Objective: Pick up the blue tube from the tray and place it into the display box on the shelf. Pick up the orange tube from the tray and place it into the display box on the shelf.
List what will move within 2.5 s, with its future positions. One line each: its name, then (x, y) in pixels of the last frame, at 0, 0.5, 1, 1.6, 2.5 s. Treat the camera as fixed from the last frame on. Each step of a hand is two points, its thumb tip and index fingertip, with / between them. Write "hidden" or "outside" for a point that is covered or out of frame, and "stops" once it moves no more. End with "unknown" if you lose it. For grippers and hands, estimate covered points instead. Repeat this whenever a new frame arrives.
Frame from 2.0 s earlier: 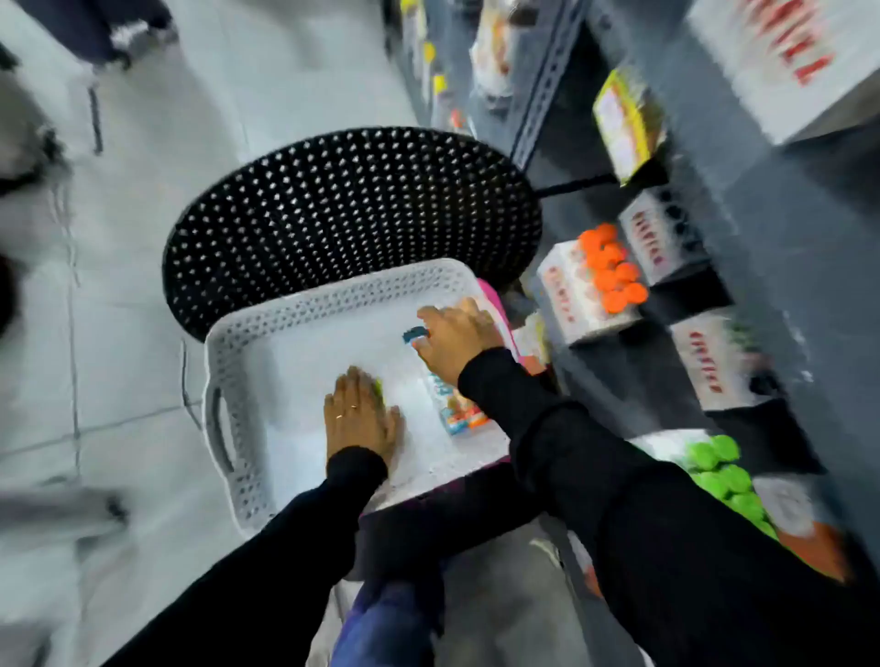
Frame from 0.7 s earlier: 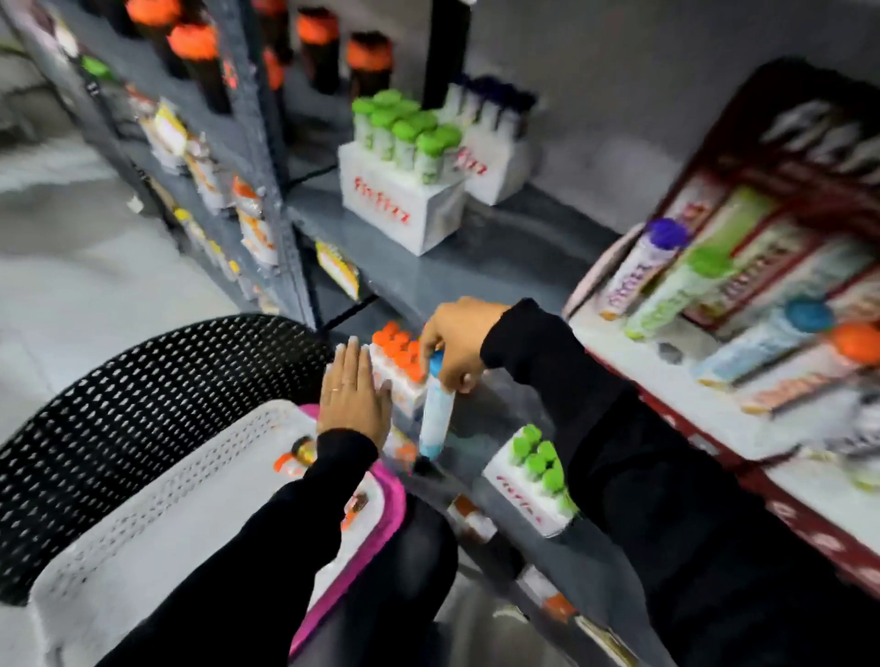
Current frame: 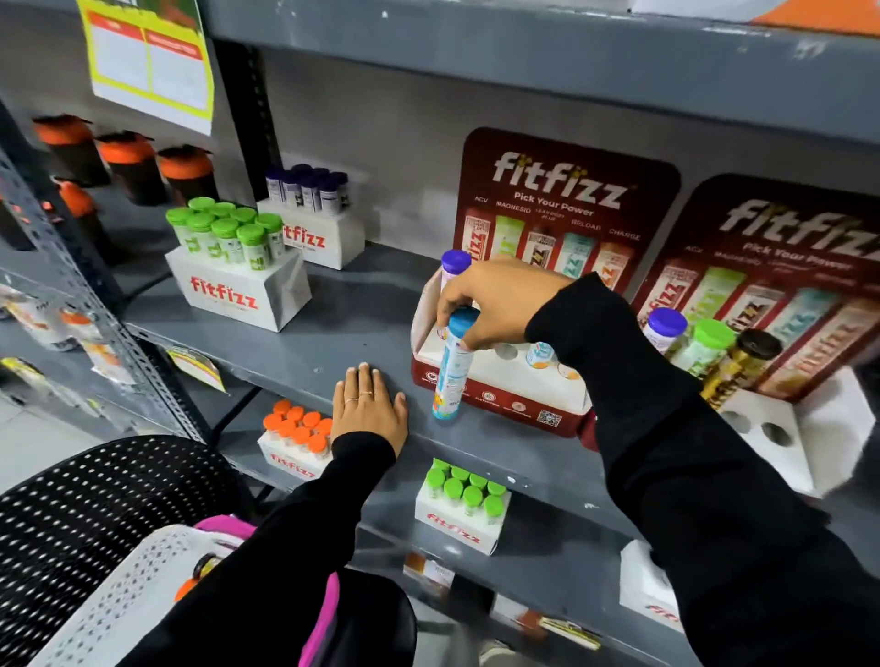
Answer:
blue fitfizz tube: (454, 364) (519, 379) (740, 397) (813, 393) (795, 398)
left hand: (398, 388)/(371, 364) (414, 396)/(381, 368) (411, 398)/(380, 373) (408, 398)/(381, 373) (407, 403)/(382, 387)
right hand: (459, 338)/(439, 328) (518, 346)/(489, 316) (736, 317)/(722, 296) (851, 354)/(831, 321) (574, 349)/(534, 321)

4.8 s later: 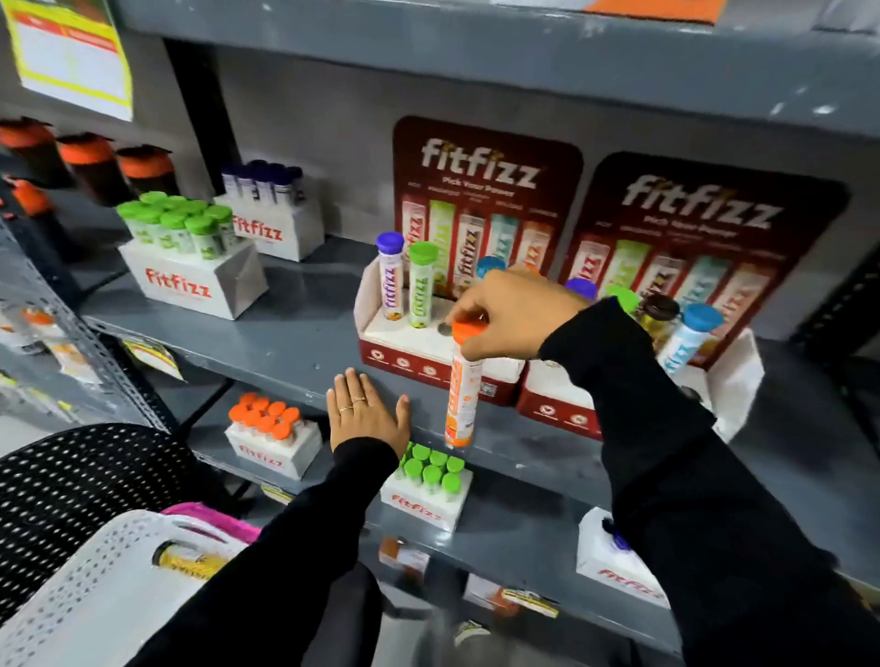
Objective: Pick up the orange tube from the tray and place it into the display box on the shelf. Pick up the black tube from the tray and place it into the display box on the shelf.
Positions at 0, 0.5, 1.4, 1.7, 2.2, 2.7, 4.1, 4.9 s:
orange fitfizz tube: (463, 384) (542, 388) (720, 356) stops
black and gold fitfizz tube: (193, 561) (193, 561) (193, 561) (193, 561) (193, 561) (193, 561) (279, 343) (363, 320)
left hand: (402, 393)/(355, 372) (412, 400)/(361, 375) (411, 399)/(364, 376) (412, 400)/(364, 376) (410, 397)/(370, 374) (210, 570)/(173, 581) (301, 354)/(275, 336) (320, 359)/(295, 337)
right hand: (457, 346)/(451, 332) (550, 357)/(547, 342) (766, 316)/(760, 306) (761, 325)/(752, 315) (597, 312)/(584, 283) (216, 497)/(210, 502) (269, 313)/(278, 320) (370, 298)/(354, 272)

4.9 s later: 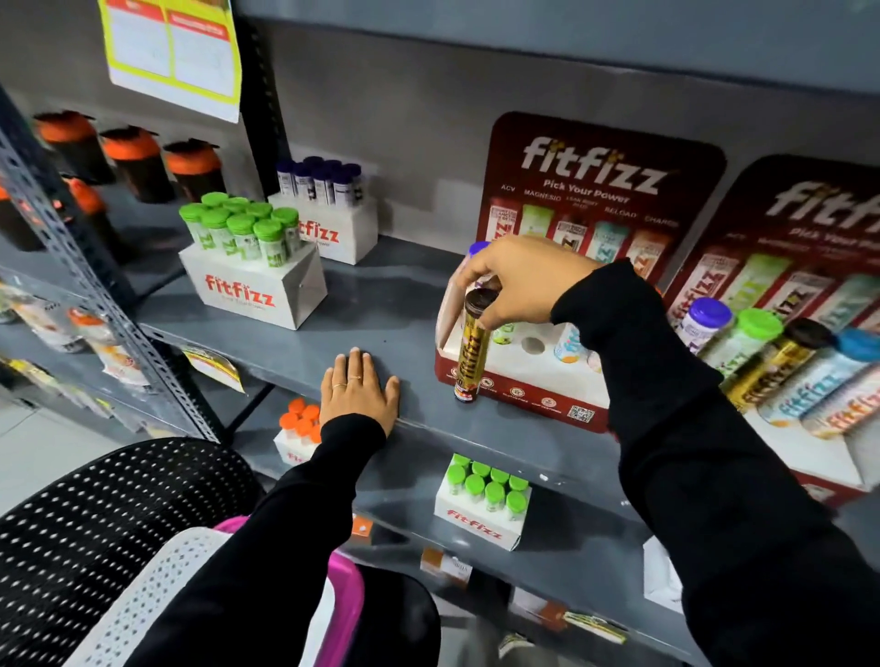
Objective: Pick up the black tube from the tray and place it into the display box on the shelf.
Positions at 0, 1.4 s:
black and gold fitfizz tube: (473, 347) (550, 311)
right hand: (476, 319)/(452, 289) (553, 285)/(551, 227)

